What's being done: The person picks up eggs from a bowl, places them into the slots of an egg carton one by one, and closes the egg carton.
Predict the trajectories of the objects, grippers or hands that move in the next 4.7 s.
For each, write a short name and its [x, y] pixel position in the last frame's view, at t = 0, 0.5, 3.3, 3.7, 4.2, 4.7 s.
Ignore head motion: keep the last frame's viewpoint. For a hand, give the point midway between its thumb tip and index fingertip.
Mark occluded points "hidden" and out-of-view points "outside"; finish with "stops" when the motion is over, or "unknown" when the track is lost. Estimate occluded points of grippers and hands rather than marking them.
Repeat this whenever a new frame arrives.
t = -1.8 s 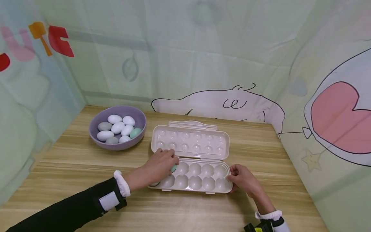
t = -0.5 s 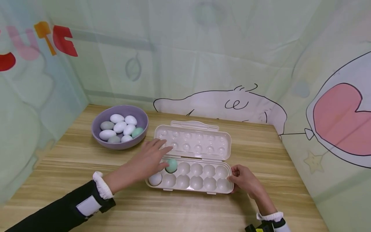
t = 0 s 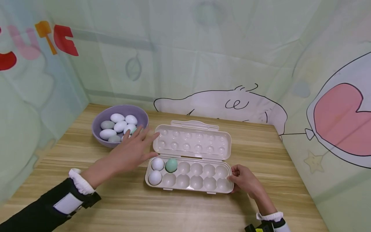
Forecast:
green egg: [137, 132] [137, 132] [139, 128] [140, 119] [153, 125] [165, 148]
left hand: [152, 142] [132, 127] [137, 130] [140, 121] [155, 128] [165, 152]

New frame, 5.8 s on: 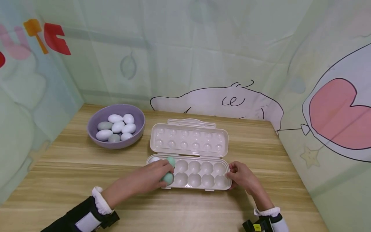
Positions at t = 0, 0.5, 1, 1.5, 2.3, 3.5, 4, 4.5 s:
left hand: [164, 178] [164, 178] [164, 177] [164, 177] [165, 177] [140, 141] [127, 120] [124, 114]

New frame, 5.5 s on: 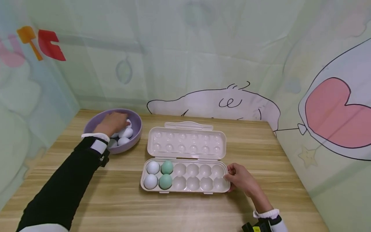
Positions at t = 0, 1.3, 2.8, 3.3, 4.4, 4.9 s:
white egg: [126, 123] [130, 112] [179, 157] [181, 165] [181, 169] [181, 169]
left hand: [123, 122] [129, 112] [175, 158] [178, 165] stops

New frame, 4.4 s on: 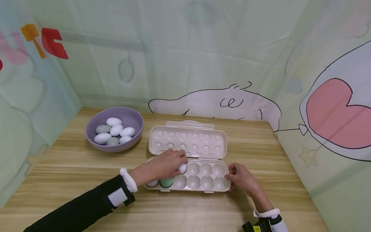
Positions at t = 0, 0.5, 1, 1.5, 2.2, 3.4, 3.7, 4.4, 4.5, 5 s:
left hand: [178, 167] [178, 166] [176, 164] [173, 155] [145, 136] [125, 123] [129, 126] [131, 129] stops

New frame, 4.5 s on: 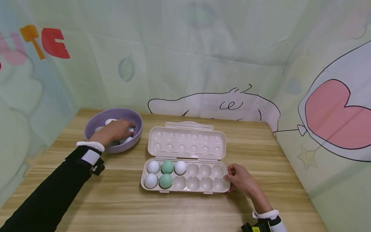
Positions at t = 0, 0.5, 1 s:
white egg: [129, 131] [129, 130] [128, 122]
left hand: [130, 131] [130, 130] [128, 121]

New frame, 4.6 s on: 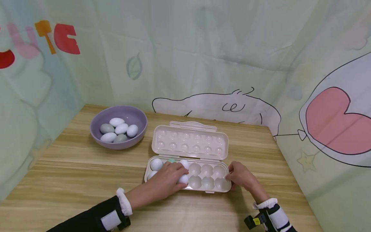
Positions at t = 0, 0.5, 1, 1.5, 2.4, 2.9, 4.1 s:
left hand: [180, 178] [180, 177] [177, 170] [165, 156] [135, 127] [125, 122] [131, 130]

